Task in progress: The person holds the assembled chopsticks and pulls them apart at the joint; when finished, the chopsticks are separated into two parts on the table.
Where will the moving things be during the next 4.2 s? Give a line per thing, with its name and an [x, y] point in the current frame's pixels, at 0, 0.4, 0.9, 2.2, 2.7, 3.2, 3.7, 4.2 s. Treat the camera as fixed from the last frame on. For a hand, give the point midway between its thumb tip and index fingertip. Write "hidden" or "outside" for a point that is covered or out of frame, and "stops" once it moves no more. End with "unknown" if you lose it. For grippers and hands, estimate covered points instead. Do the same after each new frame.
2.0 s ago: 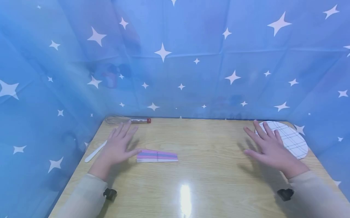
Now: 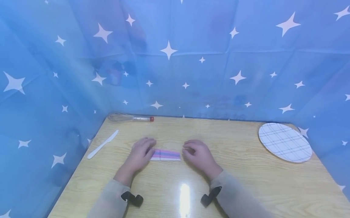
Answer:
pink chopstick, thick half: [155, 150] [155, 150] [155, 150] [157, 150] [164, 147] [173, 147] [187, 149] [202, 150]
pink chopstick, thin half: [170, 152] [170, 152] [170, 152] [172, 151] [178, 148] [190, 149] [203, 149] [217, 150]
left hand: [159, 145] [159, 146] [159, 148] [161, 150] [168, 147] [178, 147] [189, 148] [201, 149]
right hand: [187, 150] [178, 151] [177, 153] [179, 151] [186, 150] [199, 151] [212, 151] [226, 151]

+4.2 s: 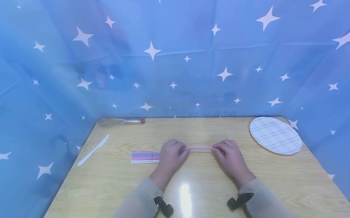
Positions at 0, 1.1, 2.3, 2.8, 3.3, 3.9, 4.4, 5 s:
pink chopstick, thick half: [189, 148] [199, 147] [199, 146] stops
pink chopstick, thin half: [208, 148] [219, 147] [218, 146] [222, 143] [224, 144] stops
left hand: [192, 148] [201, 148] [202, 147] [200, 145] stops
right hand: [217, 149] [227, 147] [227, 147] [230, 144] [233, 144] stops

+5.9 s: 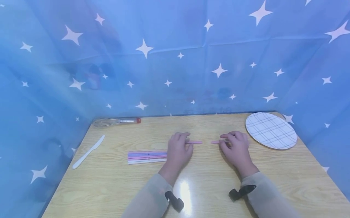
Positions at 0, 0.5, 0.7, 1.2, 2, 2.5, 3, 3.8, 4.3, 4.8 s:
pink chopstick, thick half: [138, 153] [138, 153] [138, 153] [138, 153] [138, 153] [140, 153] [140, 152] [140, 148] [143, 148] [148, 150]
pink chopstick, thin half: [158, 153] [158, 153] [158, 153] [158, 153] [158, 153] [159, 153] [159, 153] [160, 150] [164, 148] [170, 151]
left hand: [195, 139] [188, 142] [178, 141] [152, 140] [148, 150] [149, 152] [149, 151] [149, 148] [148, 147] [154, 149]
right hand: [225, 139] [203, 142] [191, 143] [170, 149] [166, 153] [166, 154] [167, 153] [166, 149] [169, 149] [176, 151]

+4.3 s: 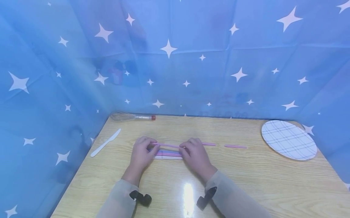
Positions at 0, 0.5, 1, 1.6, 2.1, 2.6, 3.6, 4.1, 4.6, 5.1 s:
pink chopstick, thick half: [161, 144] [166, 147] [173, 149] [187, 152] [196, 152] [209, 153] [218, 152] [215, 151] [211, 150] [210, 150]
pink chopstick, thin half: [178, 147] [184, 150] [190, 151] [204, 153] [214, 154] [228, 154] [240, 154] [238, 153] [239, 152] [238, 150]
left hand: [163, 145] [168, 147] [175, 150] [188, 154] [196, 154] [209, 154] [218, 152] [216, 151] [213, 150] [212, 150]
right hand: [183, 148] [190, 151] [197, 153] [211, 155] [219, 156] [233, 155] [244, 155] [243, 155] [245, 153] [246, 151]

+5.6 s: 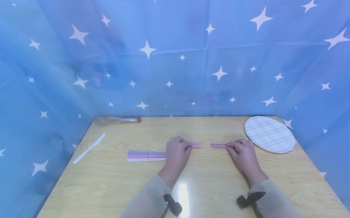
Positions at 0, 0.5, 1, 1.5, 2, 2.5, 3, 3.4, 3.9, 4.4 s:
left hand: [197, 146] [196, 146] [197, 145] [197, 145] [199, 144] [199, 145] [191, 146] [177, 145] [150, 147] [149, 149]
right hand: [231, 147] [231, 147] [231, 147] [231, 147] [228, 143] [208, 142] [198, 144] [186, 147] [169, 153] [165, 153]

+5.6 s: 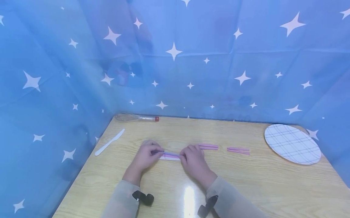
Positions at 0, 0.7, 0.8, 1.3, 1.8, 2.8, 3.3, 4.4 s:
blue two-piece chopstick: [168, 153] [170, 149] [170, 149] [172, 148] [176, 149] [189, 153] [198, 154] [222, 154]
left hand: [167, 153] [169, 149] [169, 149] [167, 147] [171, 148] [184, 153] [193, 153] [217, 153]
right hand: [184, 157] [183, 153] [183, 152] [187, 150] [191, 151] [203, 155] [211, 156] [236, 157]

